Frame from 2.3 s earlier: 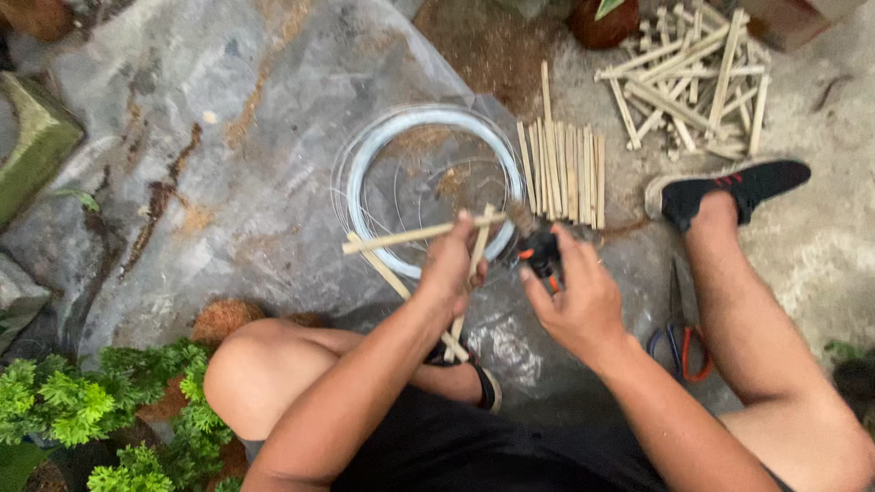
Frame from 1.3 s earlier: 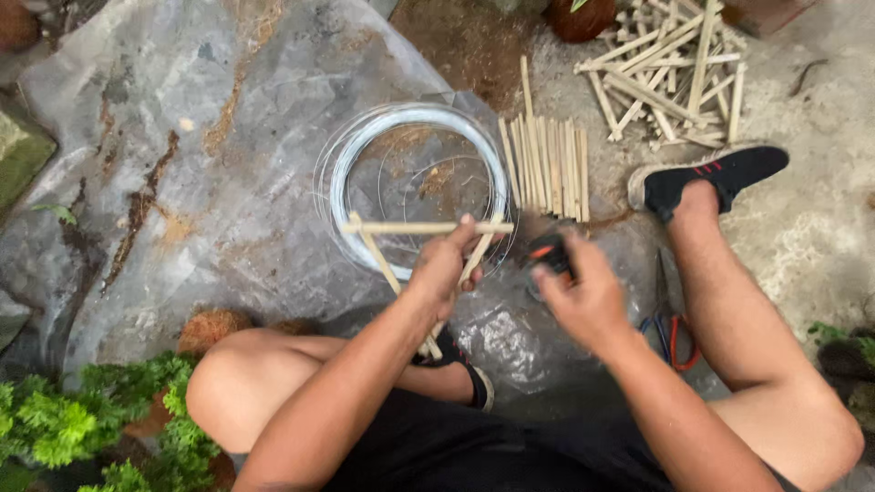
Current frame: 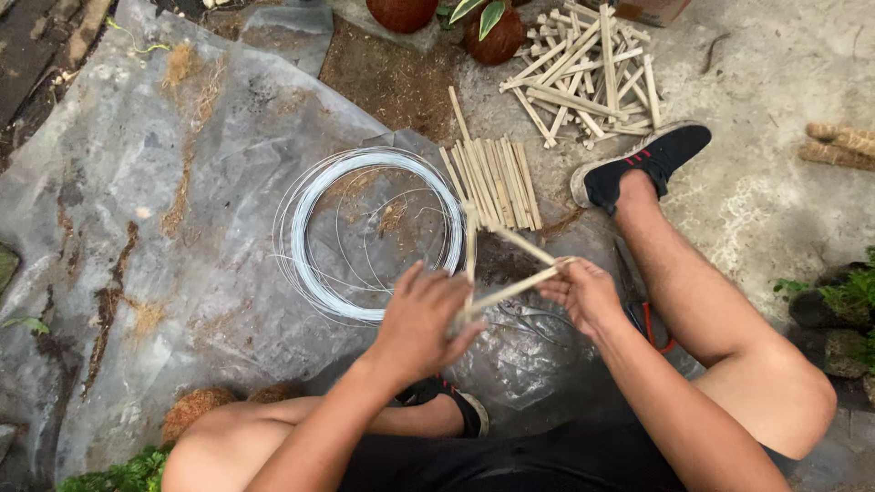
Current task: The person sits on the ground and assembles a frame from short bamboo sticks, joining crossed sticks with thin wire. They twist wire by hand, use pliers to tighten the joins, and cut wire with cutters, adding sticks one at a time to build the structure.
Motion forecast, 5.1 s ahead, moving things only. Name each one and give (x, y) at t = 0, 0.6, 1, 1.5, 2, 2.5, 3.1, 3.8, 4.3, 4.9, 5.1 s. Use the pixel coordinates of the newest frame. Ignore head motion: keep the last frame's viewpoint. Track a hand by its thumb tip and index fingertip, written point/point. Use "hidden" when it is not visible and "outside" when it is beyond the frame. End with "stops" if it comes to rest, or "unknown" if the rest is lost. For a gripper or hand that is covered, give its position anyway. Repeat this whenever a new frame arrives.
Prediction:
triangular bamboo frame: (503, 265) (540, 101) (540, 101) (535, 98) (559, 91) (546, 102) stops
short bamboo stick: hidden hidden hidden hidden hidden hidden (516, 194) (445, 286) (452, 303) (525, 197) hidden
short bamboo stick: hidden hidden hidden hidden hidden hidden (530, 189) (464, 282) (469, 300) (539, 189) (534, 183)
short bamboo stick: hidden hidden hidden hidden hidden hidden (520, 175) (444, 276) (454, 296) hidden hidden
left hand: (481, 326)/(471, 287) (443, 293)/(433, 265) (404, 274)/(389, 250) (432, 285)/(423, 263) (441, 287)/(432, 269) (448, 292)/(438, 273) (452, 291)/(444, 272) (440, 251)/(451, 246) (448, 267)/(452, 258) (443, 274)/(441, 268) (443, 282)/(443, 277)
right hand: (561, 256)/(548, 257) (562, 193)/(557, 201) (508, 204)/(524, 189) (542, 138)/(556, 135) (568, 116)/(600, 101) (505, 207)/(518, 201) (506, 176)/(503, 181) (451, 281)/(441, 287) (449, 300)/(445, 303) (521, 177)/(528, 181) (525, 178)/(532, 184)

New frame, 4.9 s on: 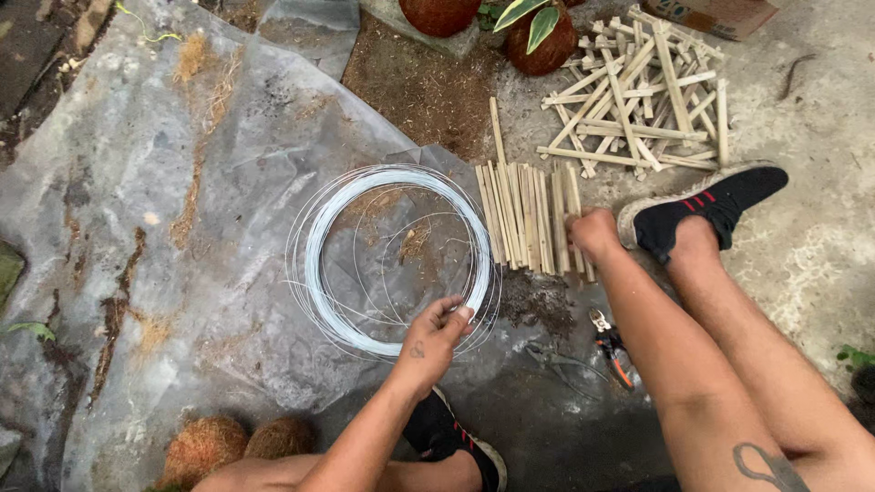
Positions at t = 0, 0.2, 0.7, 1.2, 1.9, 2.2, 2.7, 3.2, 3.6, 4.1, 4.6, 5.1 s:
short bamboo stick: (561, 225) hidden hidden hidden (462, 315) (465, 335) (456, 342) (458, 347) (458, 345) (462, 341) (443, 325) (454, 338)
short bamboo stick: (577, 219) (571, 211) (541, 215) (546, 219) (546, 361) (553, 325) (520, 337) (518, 364) (522, 365) (518, 366) (498, 353) (509, 371)
short bamboo stick: hidden hidden hidden (546, 245) (529, 377) (526, 396) stops
left hand: (467, 311)/(464, 300) (467, 319)/(465, 309) (471, 324)/(469, 313) (469, 321)/(468, 312) (462, 288)/(473, 285) (483, 312)/(493, 302) (476, 315)/(487, 306) (480, 319)/(489, 311) (478, 322)/(488, 310) (485, 324)/(492, 320) (465, 309)/(472, 310) (487, 329)/(490, 327)
right hand: (558, 204)/(565, 208) (562, 205)/(568, 210) (517, 218)/(542, 219) (526, 225)/(533, 222) (512, 350)/(507, 351) (540, 308)/(521, 308) (516, 331)/(509, 322) (508, 345)/(497, 340) (511, 346)/(499, 342) (508, 348)/(498, 342) (511, 350)/(497, 343) (506, 361)/(493, 350)

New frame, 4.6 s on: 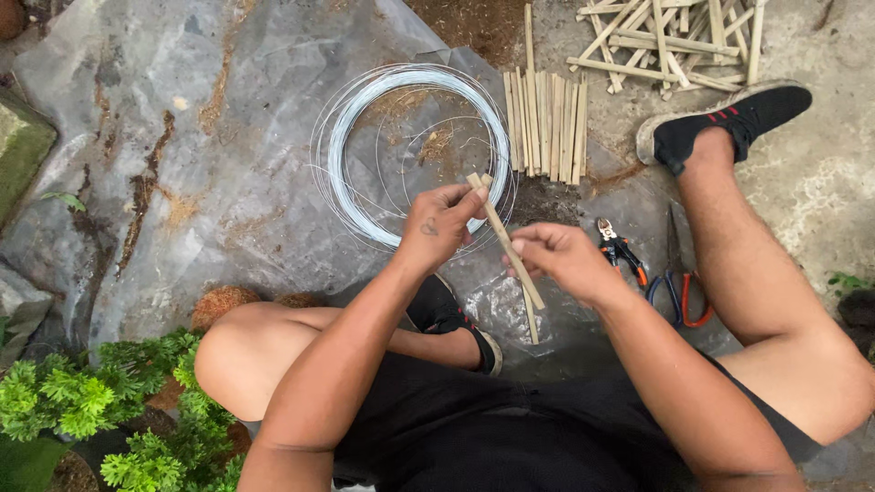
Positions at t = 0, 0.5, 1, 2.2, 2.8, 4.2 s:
short bamboo stick: (455, 227) (466, 238) (466, 240) (375, 164) (366, 170) (477, 255)
short bamboo stick: (507, 242) (516, 260) (518, 261) (443, 187) (423, 198) (518, 304)
thin wire strand: hidden hidden hidden hidden (501, 155) (518, 237)
left hand: (482, 190)/(488, 199) (502, 207)/(504, 213) (501, 210)/(502, 217) (408, 152)/(410, 147) (389, 163)/(386, 164) (516, 241)/(505, 253)
right hand: (520, 242)/(507, 240) (515, 248)/(503, 242) (514, 250)/(502, 242) (586, 161)/(577, 164) (489, 145)/(492, 129) (527, 241)/(545, 262)

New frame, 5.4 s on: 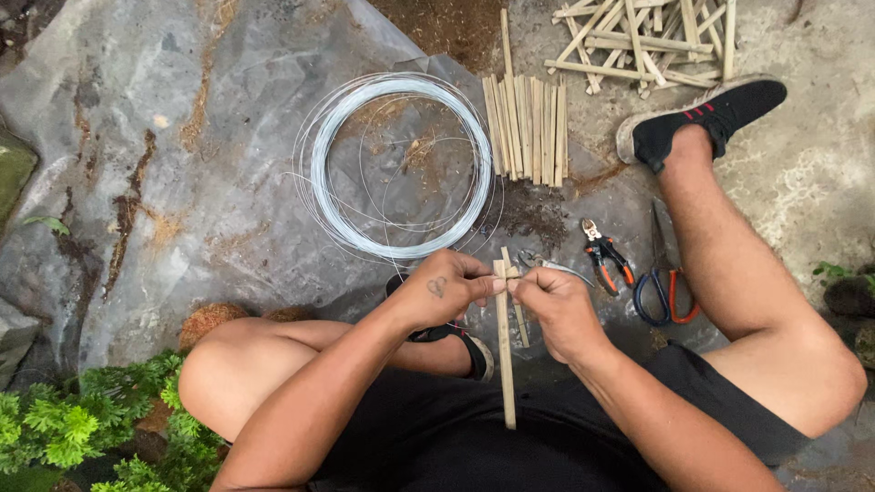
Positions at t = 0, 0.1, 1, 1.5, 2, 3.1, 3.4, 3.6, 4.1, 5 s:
short bamboo stick: (468, 291) (468, 292) (463, 299) (460, 302) (459, 305) (465, 309) (462, 311) (463, 310) (475, 319) (470, 310)
short bamboo stick: (505, 344) (504, 344) (508, 348) (506, 352) (520, 356) (511, 357) (510, 359) (512, 358) (525, 366) (514, 357)
thin wire strand: (513, 279) (510, 279) (517, 283) (516, 290) (519, 275) (524, 304) (522, 304) (522, 304) (526, 289) (528, 292)
left hand: (503, 284)/(494, 292) (504, 284)/(494, 294) (510, 287)/(498, 299) (507, 292)/(499, 298) (531, 306)/(528, 304) (515, 305)/(504, 309) (513, 305)/(507, 309) (515, 304)/(508, 310) (535, 317)/(535, 317) (521, 302)/(514, 305)
right hand: (515, 285)/(516, 297) (517, 285)/(521, 295) (520, 288)/(525, 300) (520, 297)/(520, 306) (517, 271)/(515, 272) (543, 316)/(532, 315) (538, 319)/(526, 313) (539, 320)/(527, 311) (532, 299)/(520, 295) (550, 301)/(536, 294)

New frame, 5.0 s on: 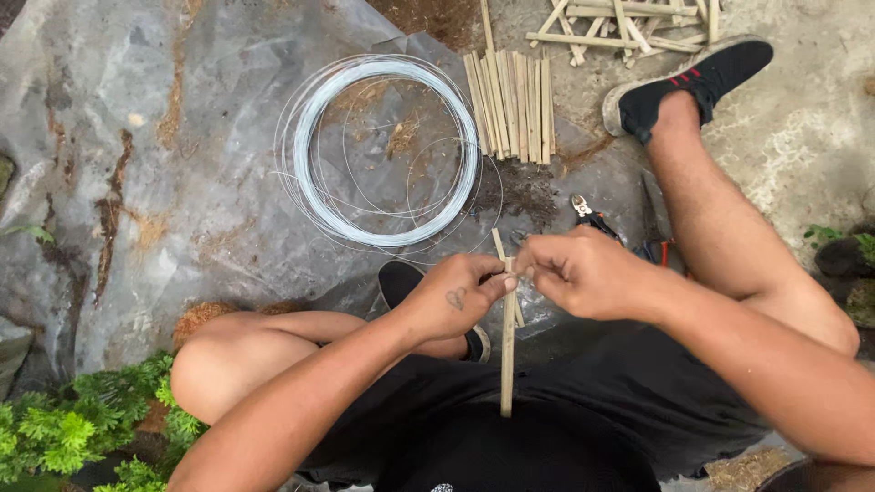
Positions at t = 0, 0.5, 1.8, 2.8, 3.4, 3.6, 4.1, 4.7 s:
short bamboo stick: (462, 292) (463, 295) hidden (433, 260) (438, 258) (436, 262) (446, 258) (447, 256)
short bamboo stick: (509, 336) (510, 338) (515, 335) (495, 272) (495, 267) (494, 271) (516, 288) (496, 267)
thin wire strand: (520, 271) (523, 271) (519, 261) (505, 222) (501, 218) (503, 221) (509, 220) (497, 219)
left hand: (512, 281)/(506, 285) (513, 283)/(508, 285) (523, 272)/(512, 278) (500, 226)/(489, 232) (495, 216)/(482, 227) (499, 225)/(487, 233) (502, 223)/(498, 228) (494, 220)/(484, 228)
right hand: (542, 278)/(528, 273) (542, 274)/(529, 269) (540, 280)/(544, 260) (513, 224)/(511, 215) (505, 220)/(509, 222) (507, 222)/(510, 218) (517, 223)/(511, 218) (502, 220)/(506, 218)

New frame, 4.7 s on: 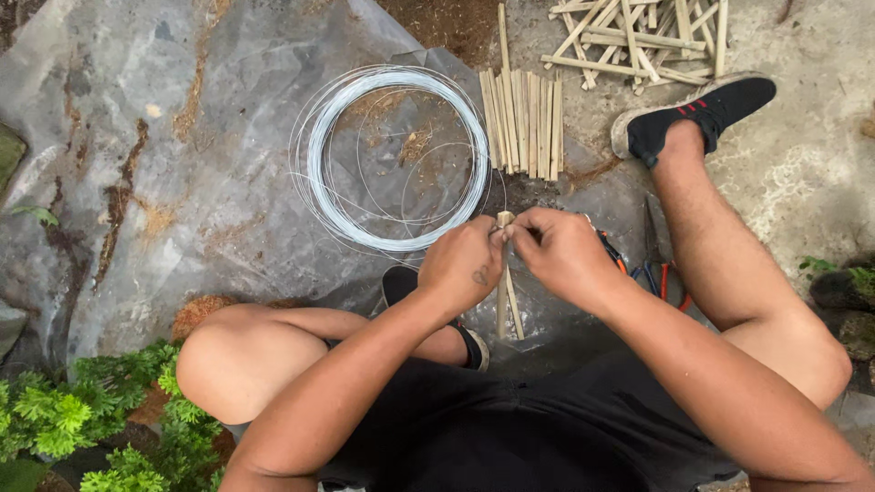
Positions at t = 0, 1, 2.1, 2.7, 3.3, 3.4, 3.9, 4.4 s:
orange and black wire cutters: (608, 250) (608, 250) (608, 250) (602, 216) (492, 235) (495, 233) (495, 239) (503, 236)
short bamboo stick: (454, 264) (435, 235) (445, 220) (431, 198) (440, 199) (444, 198) (446, 203) (416, 238)
short bamboo stick: (502, 277) (482, 211) (472, 231) (440, 190) (451, 192) (455, 191) (458, 196) (465, 206)
thin wire strand: (506, 231) (515, 230) (477, 199) (444, 189) (456, 199) (460, 198) (462, 202) (475, 199)
left hand: (503, 232)/(492, 239) (483, 239)/(499, 208) (466, 204)/(458, 187) (444, 194)/(442, 180) (453, 208)/(451, 187) (457, 207)/(455, 186) stops
right hand: (511, 231)/(514, 230) (520, 233)/(512, 230) (556, 184)/(548, 182) (583, 218)/(576, 215) (488, 280)/(485, 258) (489, 277)/(486, 256) (487, 282)/(483, 266) (504, 269)/(507, 235)

